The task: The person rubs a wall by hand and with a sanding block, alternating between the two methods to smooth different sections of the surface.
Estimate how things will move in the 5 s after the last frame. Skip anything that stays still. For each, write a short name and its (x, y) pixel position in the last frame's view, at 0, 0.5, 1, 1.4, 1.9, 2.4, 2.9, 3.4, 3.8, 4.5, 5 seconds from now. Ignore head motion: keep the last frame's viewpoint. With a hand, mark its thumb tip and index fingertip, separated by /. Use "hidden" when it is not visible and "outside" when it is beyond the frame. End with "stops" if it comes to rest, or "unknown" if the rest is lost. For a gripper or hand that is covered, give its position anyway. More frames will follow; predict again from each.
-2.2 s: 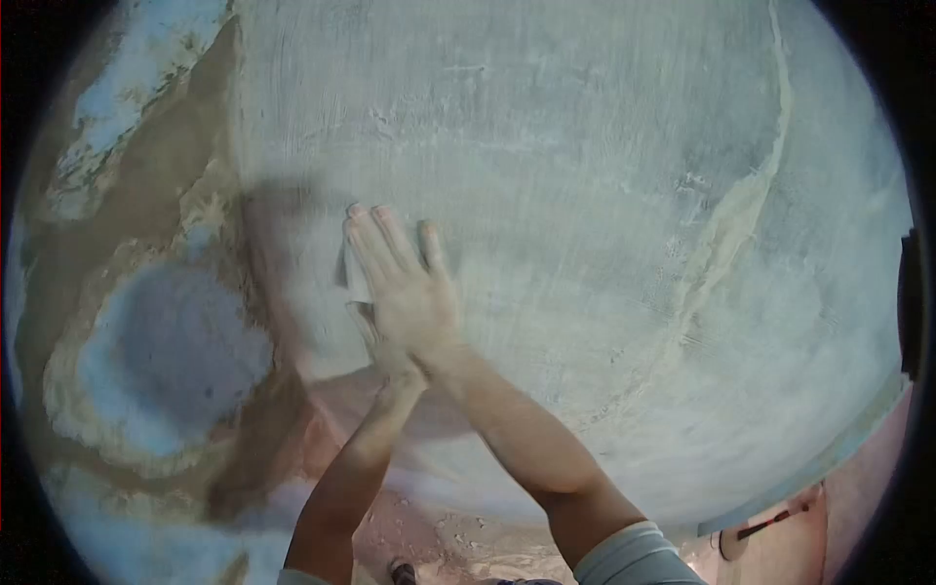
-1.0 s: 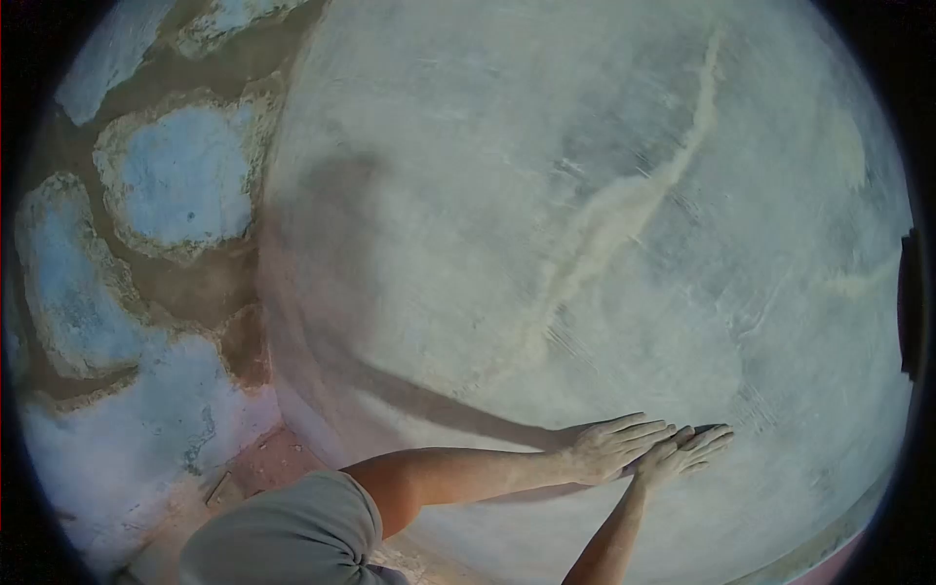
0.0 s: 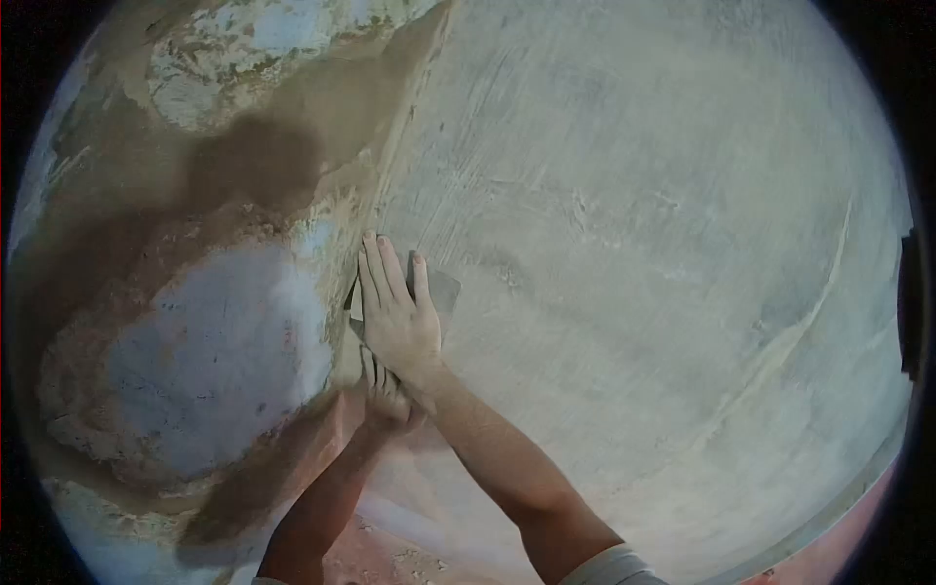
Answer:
folded gray sandpaper: (404, 300) (417, 203) (714, 371) (773, 428) (760, 421) (755, 391) (706, 362) (782, 320) (832, 365) (857, 433) (853, 431)
left hand: (432, 389)/(413, 354) (432, 325)/(408, 283) (644, 431)/(638, 390) (708, 481)/(728, 446) (703, 480)/(716, 447) (694, 450)/(699, 414) (666, 434)/(667, 391) (727, 391)/(728, 347) (780, 416)/(793, 378) (825, 459)/(828, 441) (821, 461)/(823, 449)
right hand: (356, 314)/(366, 251) (376, 224)/(393, 173) (694, 364)/(724, 322) (760, 426)/(785, 407) (743, 414)/(773, 392) (733, 399)/(759, 355) (667, 385)/(691, 332) (765, 321)/(795, 276) (821, 366)/(846, 339) (854, 429)/(866, 418) (851, 427)/(865, 416)

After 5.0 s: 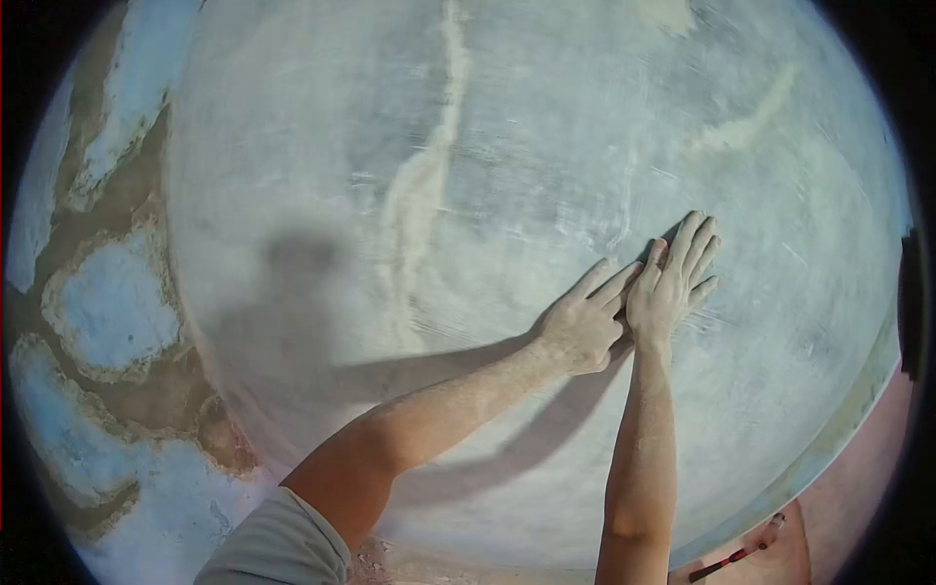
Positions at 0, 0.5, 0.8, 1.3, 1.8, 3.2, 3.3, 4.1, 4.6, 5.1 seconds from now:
folded gray sandpaper: (679, 256) (296, 160) (195, 175) (189, 168) (256, 105) (521, 111) (426, 90) (187, 131) (208, 77) (403, 27)
left hand: (618, 341)/(613, 316) (325, 262)/(316, 223) (222, 240)/(202, 215) (225, 233)/(200, 202) (278, 188)/(246, 142) (502, 263)/(504, 221) (425, 240)/(427, 199) (214, 216)/(197, 183) (227, 150)/(208, 117) (392, 154)/(383, 100)
right hand: (659, 248)/(697, 213) (271, 169)/(274, 121) (178, 197)/(176, 160) (171, 185)/(168, 154) (221, 122)/(228, 80) (494, 121)/(512, 63) (399, 107)/(407, 52) (170, 153)/(170, 121) (182, 96)/(186, 64) (367, 41)/outside

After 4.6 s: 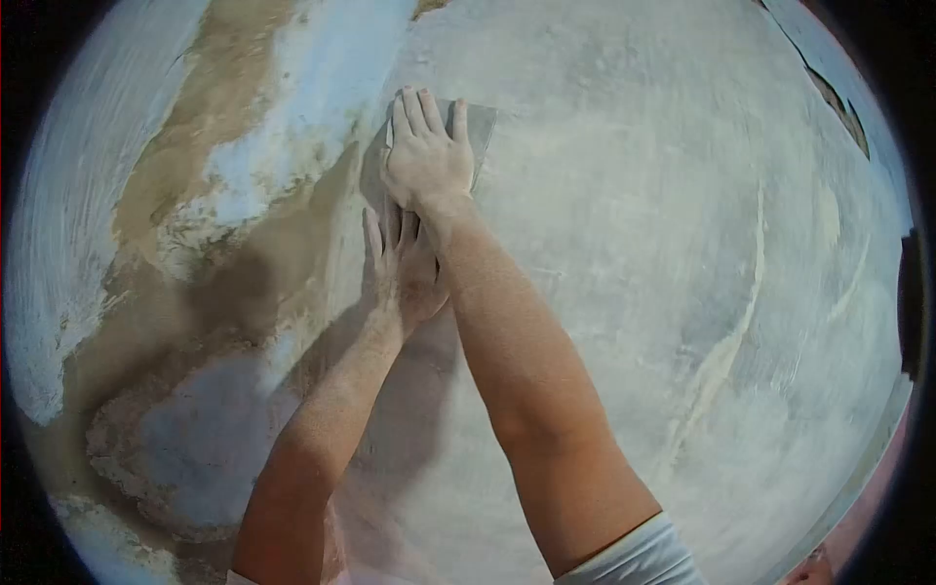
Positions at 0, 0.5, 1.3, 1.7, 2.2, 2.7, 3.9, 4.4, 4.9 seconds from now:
folded gray sandpaper: (443, 135) (728, 214) (841, 312) (800, 263) (524, 149) (419, 145) (826, 241) (783, 204) (713, 158)
left hand: (464, 253)/(433, 195) (703, 324)/(700, 273) (807, 381)/(811, 355) (774, 359)/(774, 323) (518, 282)/(502, 225) (441, 265)/(416, 218) (799, 319)/(806, 281) (813, 348)/(818, 322) (702, 270)/(698, 220)
right hand: (388, 143)/(402, 95) (702, 213)/(718, 171) (836, 306)/(847, 286) (785, 262)/(798, 228) (474, 154)/(487, 102) (375, 165)/(375, 115) (818, 237)/(830, 210) unknown

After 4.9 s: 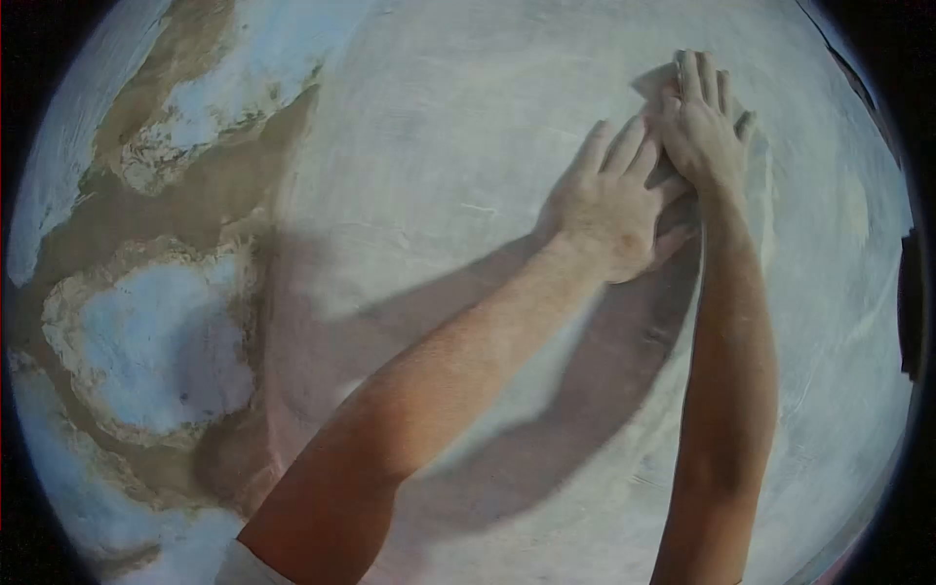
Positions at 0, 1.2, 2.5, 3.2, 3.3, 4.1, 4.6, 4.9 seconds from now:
folded gray sandpaper: (708, 101) (412, 8) (870, 256) (735, 56) (595, 3) outside outside (835, 89)
left hand: (691, 228)/(686, 166) (393, 83)/(387, 46) (845, 328)/(857, 276) (712, 204)/(667, 97) (556, 120)/(515, 53) (445, 63)/(419, 11) (653, 77)/(604, 1) (873, 238)/(854, 132)
right hand: (672, 89)/(689, 50) (363, 10)/outside (864, 251)/(873, 233) (676, 35)/outside (537, 1)/outside outside outside unknown

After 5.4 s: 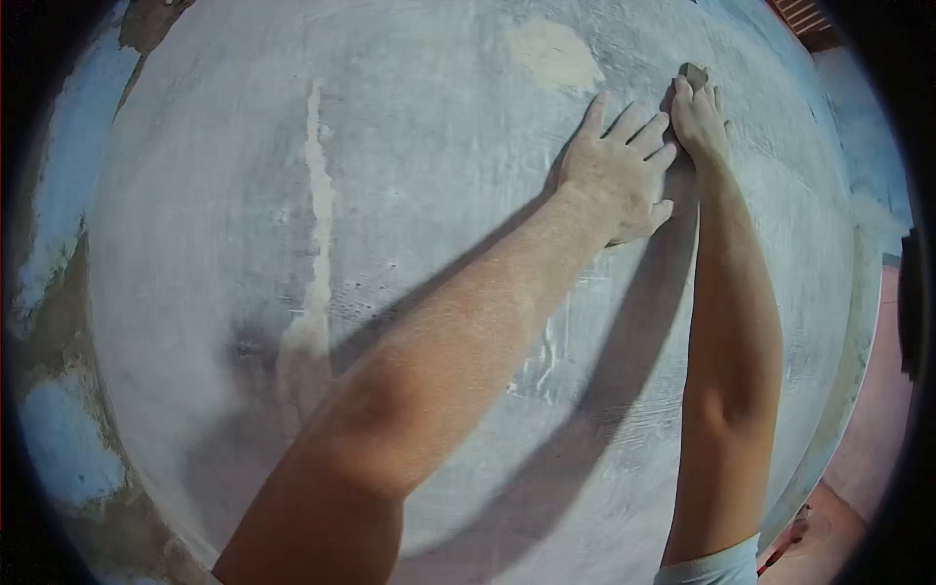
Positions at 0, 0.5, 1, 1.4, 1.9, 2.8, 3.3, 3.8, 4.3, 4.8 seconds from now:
folded gray sandpaper: (698, 95) (698, 79) (736, 35) (872, 243) (747, 568) (855, 404) (842, 423) (834, 448) (797, 538) (767, 581)
right hand: (679, 82)/(692, 63) (671, 60)/(678, 34) (713, 2)/outside (887, 273)/(888, 205) outside (850, 414)/(857, 391) (840, 423)/(844, 413) (835, 448)/(836, 438) (785, 563)/(798, 531) outside/(768, 584)

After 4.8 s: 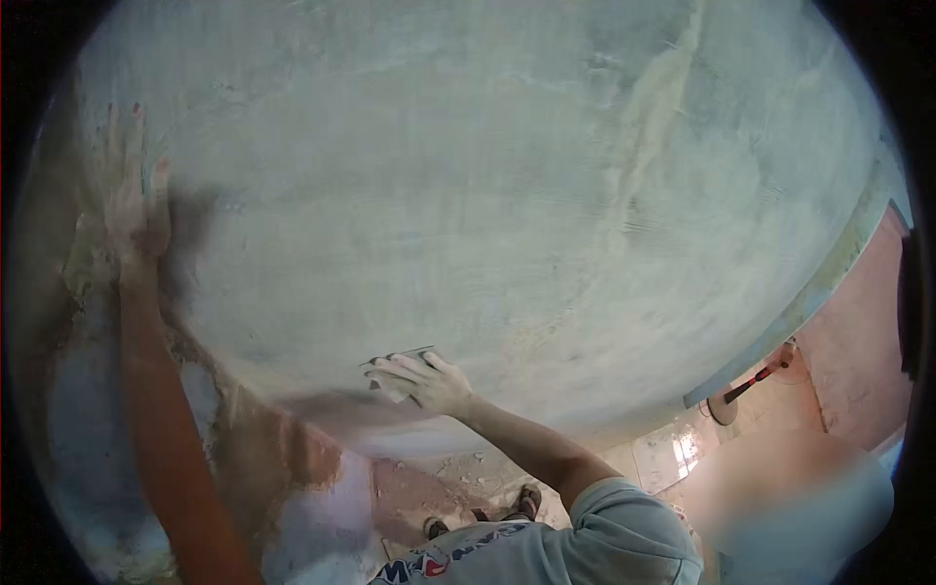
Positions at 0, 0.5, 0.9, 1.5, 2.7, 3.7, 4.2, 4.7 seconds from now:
folded gray sandpaper: (399, 373) (672, 210) (763, 234) (587, 351) (220, 80) (692, 123) (610, 230) (542, 306)
right hand: (408, 385)/(372, 370) (632, 230)/(646, 183) (761, 227)/(771, 216) (586, 341)/(611, 332) (198, 153)/(145, 103) (655, 111)/(663, 67) (484, 231)/(497, 168) (554, 323)/(521, 325)

